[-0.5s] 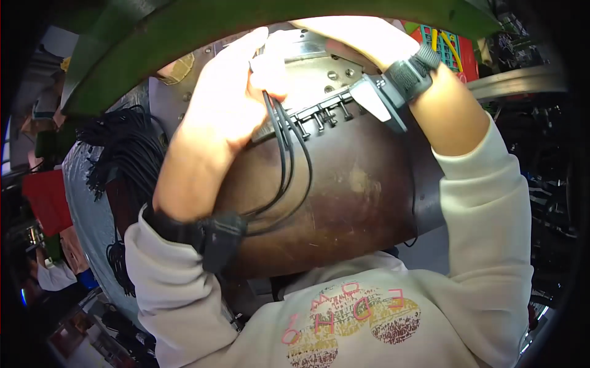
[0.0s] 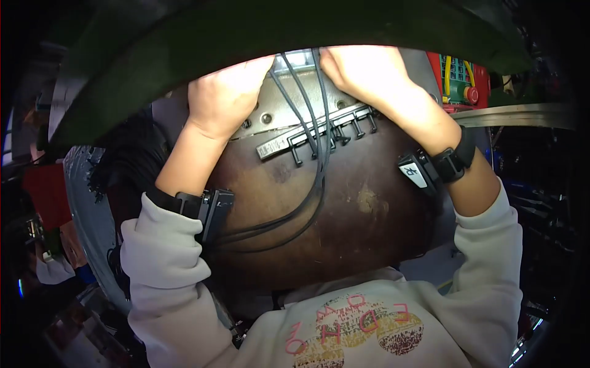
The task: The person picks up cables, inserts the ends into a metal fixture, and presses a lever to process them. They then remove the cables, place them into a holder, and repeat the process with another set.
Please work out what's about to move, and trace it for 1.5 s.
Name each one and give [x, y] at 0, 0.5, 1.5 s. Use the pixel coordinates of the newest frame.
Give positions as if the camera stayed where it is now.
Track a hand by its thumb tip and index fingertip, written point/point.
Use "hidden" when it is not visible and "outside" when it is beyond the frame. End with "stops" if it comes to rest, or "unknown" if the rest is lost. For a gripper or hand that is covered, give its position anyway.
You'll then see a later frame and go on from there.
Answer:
left hand: [253, 55]/[274, 34] [244, 76]/[238, 25] [243, 258]/[236, 249]
right hand: [323, 51]/[323, 40] [340, 59]/[327, 18] [404, 220]/[407, 211]

